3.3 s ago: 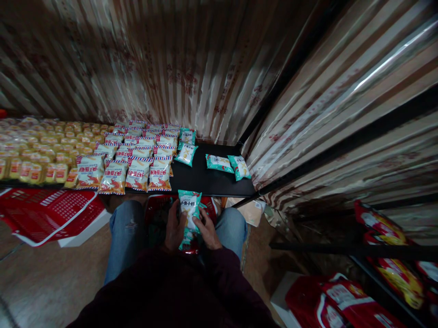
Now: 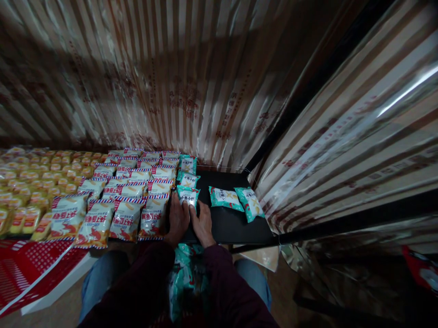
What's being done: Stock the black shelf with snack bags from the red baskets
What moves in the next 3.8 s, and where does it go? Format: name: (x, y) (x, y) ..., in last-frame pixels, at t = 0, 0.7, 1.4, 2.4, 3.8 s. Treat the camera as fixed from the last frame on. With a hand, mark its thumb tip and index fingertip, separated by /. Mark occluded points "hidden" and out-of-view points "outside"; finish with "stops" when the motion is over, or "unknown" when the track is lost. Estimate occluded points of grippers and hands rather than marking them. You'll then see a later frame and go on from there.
left hand: (185, 203)/(178, 193) (187, 200)/(180, 192) (185, 197)/(176, 189) (186, 194)/(177, 185) (190, 203)/(187, 191)
right hand: (192, 206)/(196, 201) (194, 191)/(195, 189) (191, 188)/(192, 186) (193, 181)/(196, 178) (196, 193)/(200, 187)

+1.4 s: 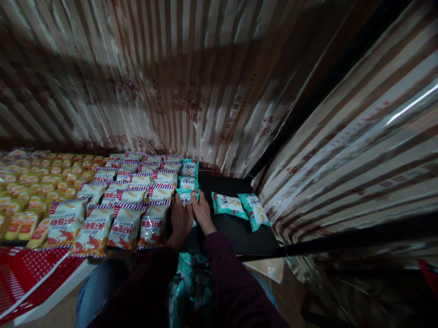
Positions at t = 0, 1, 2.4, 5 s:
left hand: (187, 203)/(177, 194) (188, 200)/(179, 190) (192, 210)/(189, 198) (174, 287)/(171, 278)
right hand: (193, 194)/(193, 191) (195, 187)/(198, 183) (198, 199)/(202, 193) (189, 284)/(182, 277)

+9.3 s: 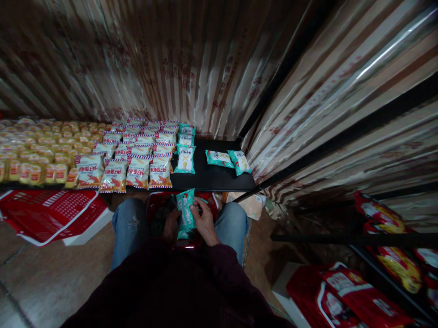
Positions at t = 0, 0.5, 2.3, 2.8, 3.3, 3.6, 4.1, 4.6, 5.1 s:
teal snack bag: (185, 212) (187, 213) (190, 211) (190, 208) (190, 196) (189, 187) (187, 172) (188, 167) (187, 166)
left hand: (183, 210)/(185, 207) (184, 213)/(184, 208) (187, 210)/(186, 207) (188, 209)/(183, 203) (183, 199)/(180, 190) (182, 190)/(180, 182) (181, 175)/(180, 169) (185, 171)/(181, 163) (187, 171)/(178, 162)
right hand: (192, 207)/(192, 199) (196, 209)/(189, 205) (195, 214)/(193, 202) (197, 203)/(192, 204) (200, 194)/(192, 201) (199, 186)/(192, 191) (195, 173)/(190, 178) (194, 168)/(192, 172) (196, 162)/(198, 159)

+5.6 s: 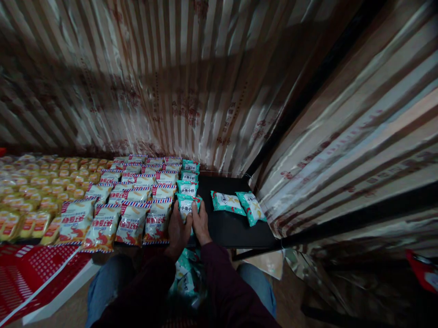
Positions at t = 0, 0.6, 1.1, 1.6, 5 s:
left hand: (187, 214)/(177, 201) (187, 214)/(177, 202) (188, 216)/(179, 204) (189, 219)/(188, 208) (176, 298)/(181, 286)
right hand: (195, 203)/(197, 196) (193, 204)/(194, 199) (194, 204)/(197, 198) (194, 209)/(196, 202) (193, 273)/(191, 268)

